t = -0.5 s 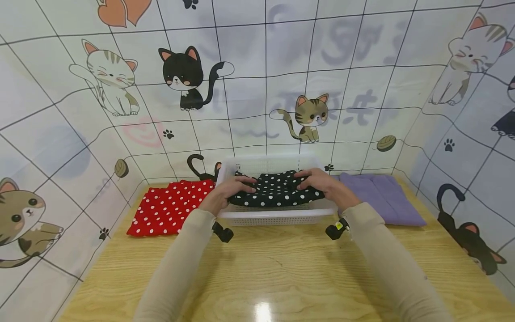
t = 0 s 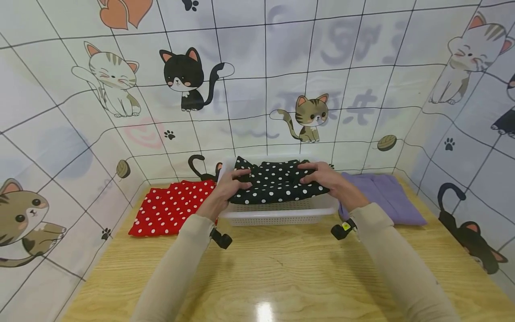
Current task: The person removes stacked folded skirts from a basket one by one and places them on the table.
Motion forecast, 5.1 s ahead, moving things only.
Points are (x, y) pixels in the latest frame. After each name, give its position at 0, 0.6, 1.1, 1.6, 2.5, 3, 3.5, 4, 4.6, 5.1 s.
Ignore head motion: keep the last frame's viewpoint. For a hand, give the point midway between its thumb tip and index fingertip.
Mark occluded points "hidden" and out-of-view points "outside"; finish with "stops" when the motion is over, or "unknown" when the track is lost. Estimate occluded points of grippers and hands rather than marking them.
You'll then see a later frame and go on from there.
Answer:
black polka dot skirt: (276, 182) (277, 182) (278, 195) (285, 216) (287, 238) (288, 245) (289, 253) (289, 262) (289, 269) (285, 272)
left hand: (254, 179) (249, 176) (245, 188) (248, 205) (254, 223) (256, 233) (256, 241) (254, 250) (253, 261) (253, 262)
right hand: (302, 174) (306, 172) (312, 183) (317, 203) (324, 219) (323, 228) (326, 232) (328, 243) (329, 253) (325, 257)

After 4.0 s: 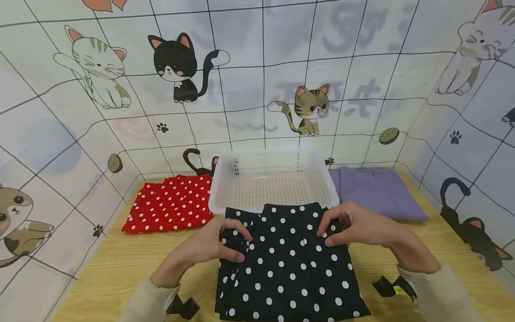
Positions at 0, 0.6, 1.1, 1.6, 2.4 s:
black polka dot skirt: (287, 262) (287, 269) (283, 272) stops
left hand: (251, 250) (250, 260) stops
right hand: (328, 243) (329, 253) (324, 256) stops

